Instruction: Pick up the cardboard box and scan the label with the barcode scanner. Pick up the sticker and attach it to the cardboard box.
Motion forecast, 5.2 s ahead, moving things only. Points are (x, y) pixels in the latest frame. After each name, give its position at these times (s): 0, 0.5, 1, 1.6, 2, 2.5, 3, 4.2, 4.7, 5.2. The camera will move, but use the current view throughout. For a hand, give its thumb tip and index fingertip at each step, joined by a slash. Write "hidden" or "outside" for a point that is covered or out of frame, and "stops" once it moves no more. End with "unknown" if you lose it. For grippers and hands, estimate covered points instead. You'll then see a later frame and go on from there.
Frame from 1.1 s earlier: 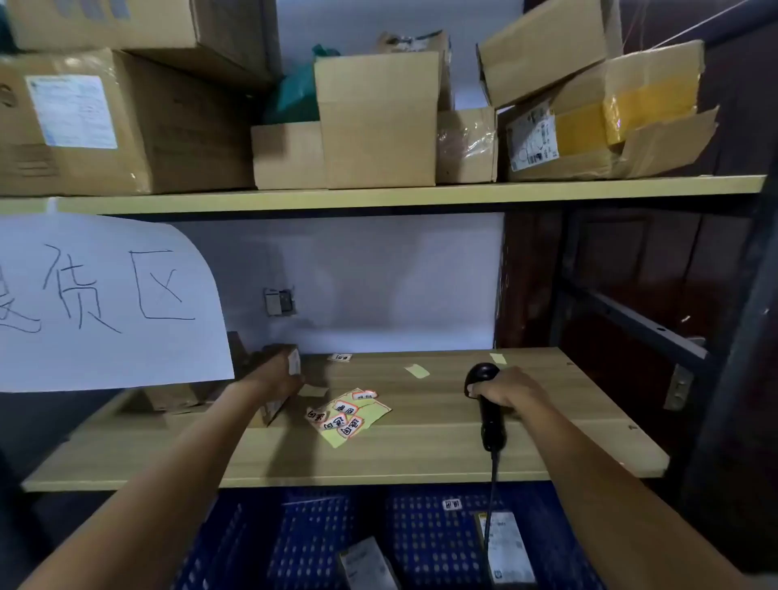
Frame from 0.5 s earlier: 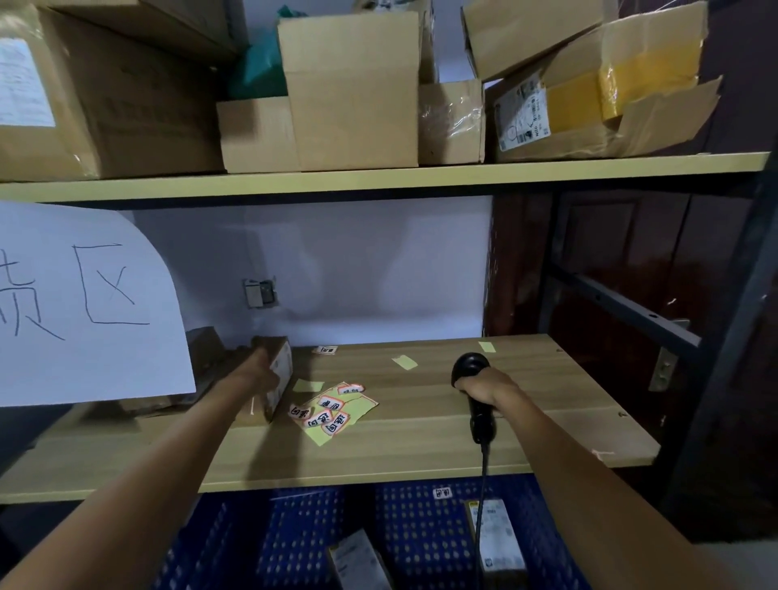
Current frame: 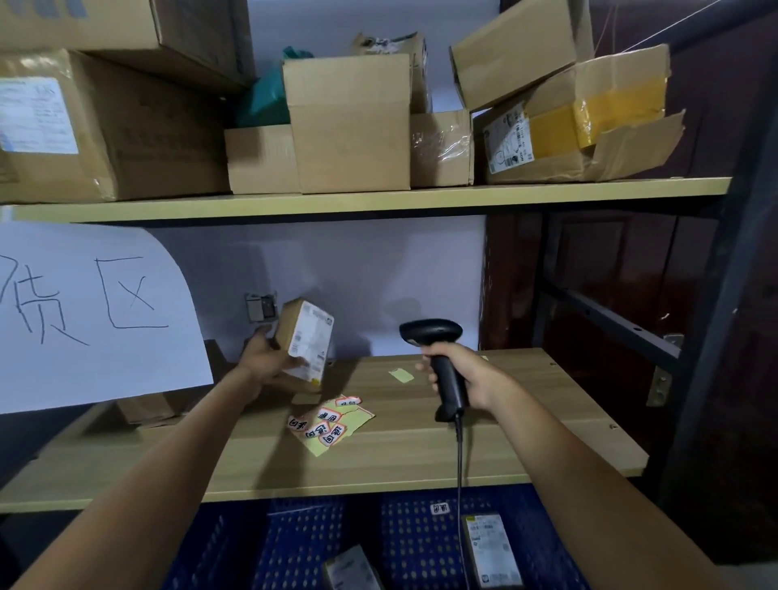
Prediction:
small cardboard box with white shipping label: (304, 344) (348, 340) (337, 359) (324, 364) (315, 364) (314, 360) (312, 362) (286, 366) (293, 363) (301, 364)
black handheld barcode scanner: (442, 360) (430, 335) (406, 351) (380, 363) (378, 361) (402, 353) (494, 407) stops
clump of red-bordered stickers: (327, 426) (327, 426) (327, 426) (327, 426) (327, 426) (327, 426) (327, 426) (323, 425) (331, 418) (341, 399)
left hand: (303, 367)/(278, 332) (349, 373)/(335, 344) (330, 318)/(328, 341) (331, 308)/(328, 336) (322, 306)/(318, 335) (306, 307)/(309, 335) (287, 312)/(298, 339) (245, 336)/(255, 354) (249, 324)/(264, 349) (255, 325)/(277, 353)
right hand: (420, 355)/(421, 360) (406, 331)/(409, 333) (403, 371)/(414, 378) (390, 384)/(406, 379) (389, 381)/(403, 377) (391, 370)/(400, 369) (470, 397)/(482, 394) (331, 434)/(340, 421) (338, 412)/(336, 411) (344, 404)/(336, 399)

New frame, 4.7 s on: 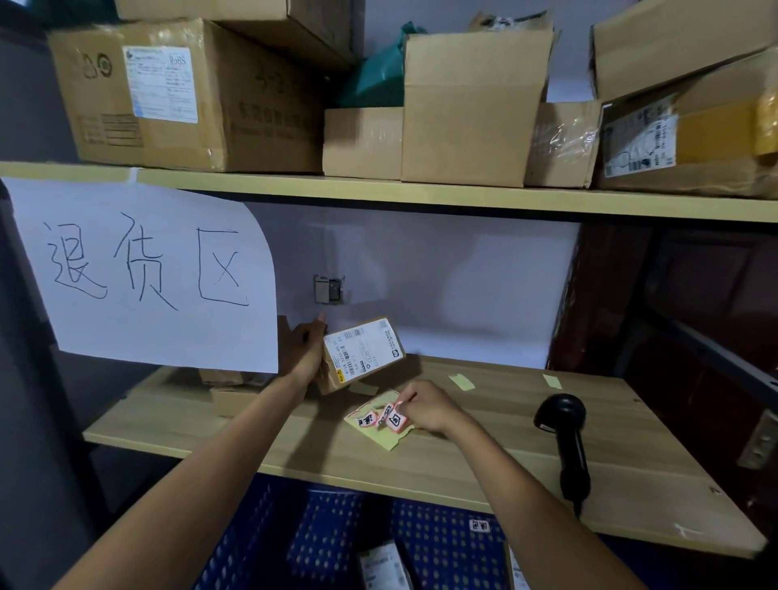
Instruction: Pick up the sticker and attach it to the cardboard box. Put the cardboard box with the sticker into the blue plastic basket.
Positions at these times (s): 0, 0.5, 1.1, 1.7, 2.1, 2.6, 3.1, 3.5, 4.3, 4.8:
small cardboard box with white shipping label: (360, 353) (368, 356) (354, 353) (353, 356) (351, 356) (356, 347) (382, 346) (387, 356) (413, 408) (397, 550)
red-bordered white sticker: (368, 420) (368, 420) (368, 420) (368, 420) (378, 388) (389, 352) (387, 361) (393, 363) (416, 401) (397, 545)
clump of red-bordered stickers: (394, 417) (408, 400) (423, 395) (468, 364) (467, 387) stops
left hand: (324, 308)/(333, 334) (330, 309)/(345, 340) (316, 312)/(328, 336) (313, 317)/(323, 337) (308, 322)/(314, 331) (304, 317)/(332, 334) (371, 337)/(373, 344) (379, 341)/(380, 339) (408, 411)/(399, 372) (383, 540)/(385, 523)
right hand: (396, 410)/(396, 409) (405, 404)/(397, 397) (411, 395)/(404, 394) (456, 418)/(446, 396) (370, 415)/(372, 416) (402, 357)/(393, 357) (389, 362)/(390, 346) (389, 362)/(407, 349) (433, 388)/(428, 375) (414, 515)/(409, 502)

